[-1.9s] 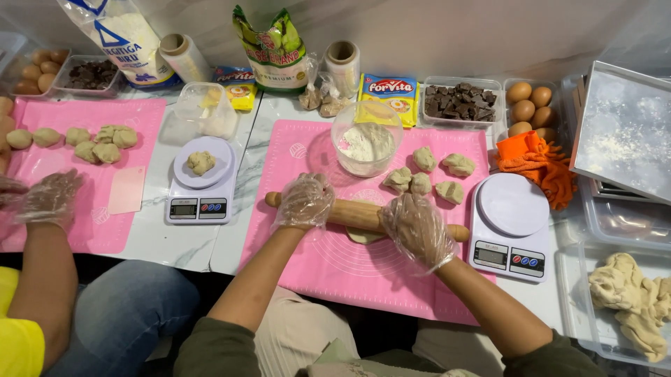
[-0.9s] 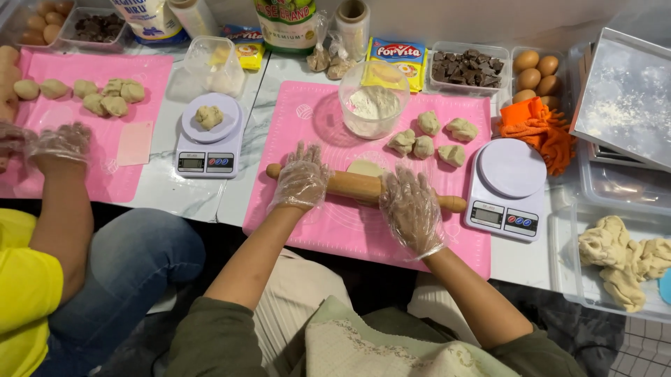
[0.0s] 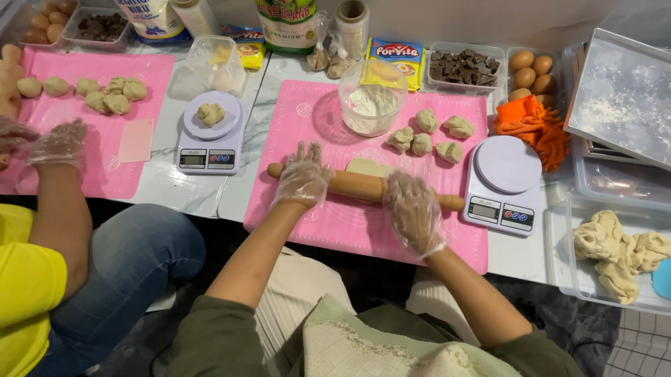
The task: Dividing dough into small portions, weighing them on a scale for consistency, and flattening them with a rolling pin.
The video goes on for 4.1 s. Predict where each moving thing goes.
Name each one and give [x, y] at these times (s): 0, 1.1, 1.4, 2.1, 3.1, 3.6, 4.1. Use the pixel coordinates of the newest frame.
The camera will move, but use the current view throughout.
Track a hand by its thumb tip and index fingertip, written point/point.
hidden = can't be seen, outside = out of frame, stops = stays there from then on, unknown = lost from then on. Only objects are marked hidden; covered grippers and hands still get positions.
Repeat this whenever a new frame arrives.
wooden rolling pin: [364, 186] [375, 161] [370, 174] [366, 191] [374, 164] stops
left hand: [330, 167]/[317, 147] [351, 121]/[340, 99] [338, 145]/[325, 124] [327, 167]/[311, 147] [341, 125]/[326, 96] [304, 132]/[310, 99] [338, 125]/[319, 96]
right hand: [390, 195]/[390, 175] [411, 131]/[420, 134] [393, 166]/[400, 147] [383, 203]/[399, 179] [399, 149]/[414, 143] [407, 159]/[415, 142] [408, 145]/[420, 138]

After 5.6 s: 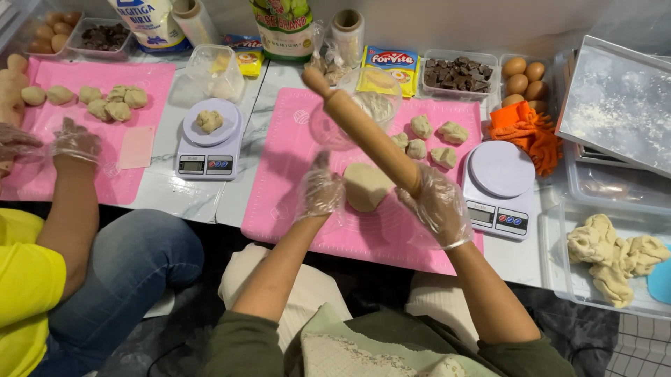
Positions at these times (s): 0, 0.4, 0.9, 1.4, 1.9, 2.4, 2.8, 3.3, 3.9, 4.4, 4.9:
wooden rolling pin: [380, 146] [415, 136] [389, 147] [363, 194] [367, 179] [359, 197] [354, 210] [355, 204] [361, 188] [362, 185] [367, 168]
left hand: [333, 178]/[322, 150] [359, 176]/[351, 157] [355, 195]/[347, 191] [325, 174]/[318, 163] [339, 157]/[334, 157] [328, 171]/[323, 158] [322, 197]/[312, 173] [322, 200]/[312, 176] [332, 161]/[324, 140] [331, 156]/[326, 135] [329, 146]/[355, 110]
right hand: [391, 189]/[414, 170] [415, 185]/[441, 161] [403, 194]/[420, 174] [385, 221]/[392, 196] [378, 200]/[401, 180] [366, 227]/[383, 193] [364, 244]/[373, 208] [367, 236]/[376, 199] [376, 192]/[387, 172] [375, 188]/[388, 182] [391, 156]/[406, 144]

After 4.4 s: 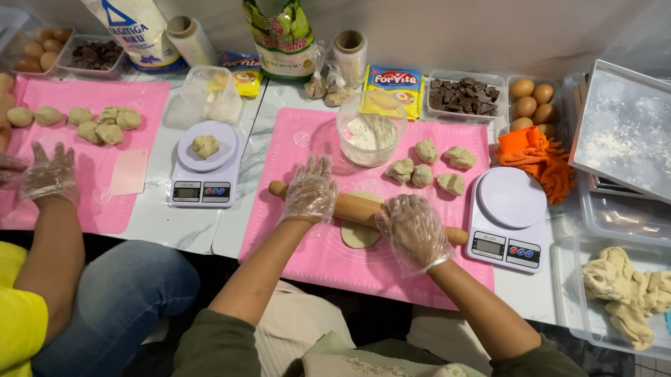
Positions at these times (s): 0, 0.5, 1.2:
wooden rolling pin: [365, 212] [371, 195] [361, 234]
left hand: [333, 182]/[328, 159] [331, 175]/[358, 137] [322, 227]/[313, 201]
right hand: [379, 215]/[392, 208] [395, 181]/[411, 168] [375, 262]/[380, 230]

